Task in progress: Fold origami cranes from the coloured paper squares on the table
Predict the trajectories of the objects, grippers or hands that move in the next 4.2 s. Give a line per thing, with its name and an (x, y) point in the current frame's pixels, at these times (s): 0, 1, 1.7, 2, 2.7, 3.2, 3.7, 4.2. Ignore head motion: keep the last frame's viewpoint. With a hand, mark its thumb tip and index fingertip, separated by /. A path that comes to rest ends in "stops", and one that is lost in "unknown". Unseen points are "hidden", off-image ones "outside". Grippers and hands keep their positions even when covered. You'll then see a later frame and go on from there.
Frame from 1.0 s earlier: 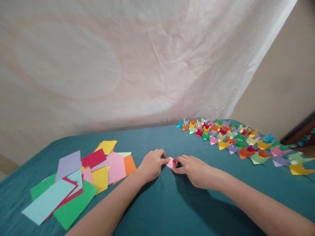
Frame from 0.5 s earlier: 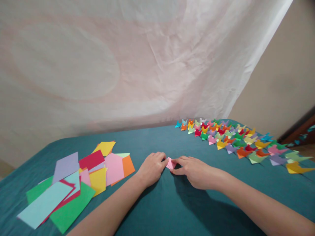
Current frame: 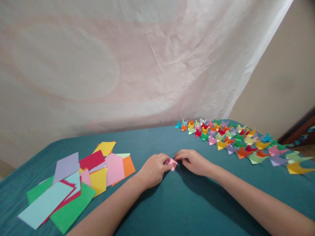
partly folded pink origami paper: (172, 164) (171, 165) (168, 156) (170, 158) (171, 161) stops
left hand: (168, 168)/(173, 169) (169, 165)/(169, 160) (168, 159)/(168, 158) (169, 161)/(170, 156) (172, 168)/(173, 163) stops
right hand: (184, 162)/(173, 164) (172, 166)/(174, 162) (175, 158)/(172, 159) (176, 161)/(173, 163) (176, 166)/(175, 166) (180, 165)/(177, 163) stops

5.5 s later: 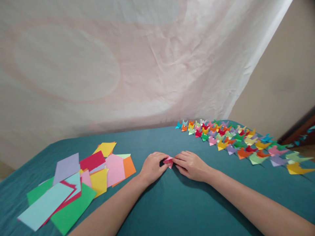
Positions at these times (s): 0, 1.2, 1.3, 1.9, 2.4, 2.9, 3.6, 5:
right hand: (178, 166)/(172, 163) (173, 158)/(171, 160) (173, 157)/(171, 161) (173, 157)/(173, 163) (173, 159)/(170, 160) (172, 161)/(169, 159) (171, 159)/(169, 159) (174, 165)/(169, 160)

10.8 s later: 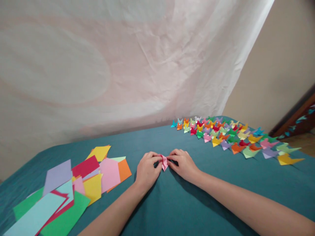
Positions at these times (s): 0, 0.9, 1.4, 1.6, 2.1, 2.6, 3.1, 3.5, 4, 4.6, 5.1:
left hand: (161, 163)/(165, 162) (166, 161)/(165, 165) (166, 161)/(166, 165) (167, 163)/(167, 165) (166, 164)/(166, 166) (166, 166)/(162, 156) (165, 164)/(168, 160) (165, 164)/(168, 159) (165, 164)/(168, 160) (166, 162)/(170, 160) (168, 163)/(170, 160)

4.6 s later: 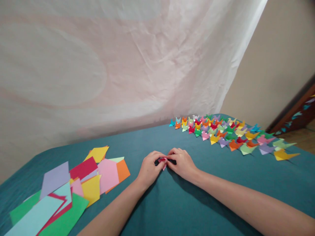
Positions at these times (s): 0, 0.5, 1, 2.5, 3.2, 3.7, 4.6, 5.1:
left hand: (165, 161)/(168, 159) (166, 162)/(168, 159) (165, 160)/(169, 160) (164, 163)/(169, 162) (165, 164)/(170, 161) (167, 168)/(170, 161) (168, 171)/(170, 160) (169, 173)/(170, 159)
right hand: (167, 161)/(165, 161) (167, 162)/(165, 161) (167, 161)/(165, 161) (171, 160)/(169, 161) (172, 165)/(171, 164) (173, 166)/(171, 165) (175, 170)/(168, 165) (176, 176)/(167, 170)

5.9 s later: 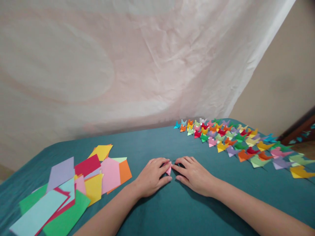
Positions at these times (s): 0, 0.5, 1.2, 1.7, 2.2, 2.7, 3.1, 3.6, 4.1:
left hand: (171, 179)/(174, 165) (171, 180)/(174, 165) (172, 182)/(173, 166) (172, 182)/(174, 166) (172, 183)/(174, 166) (172, 183)/(174, 166) (170, 179)/(171, 168) (167, 174)/(170, 170) (160, 167)/(169, 166)
right hand: (178, 177)/(171, 168) (179, 182)/(171, 176) (177, 173)/(171, 168) (176, 176)/(169, 171) (177, 183)/(169, 181) (176, 171)/(169, 171) (174, 173)/(169, 171) (172, 180)/(169, 174) (175, 189)/(168, 179)

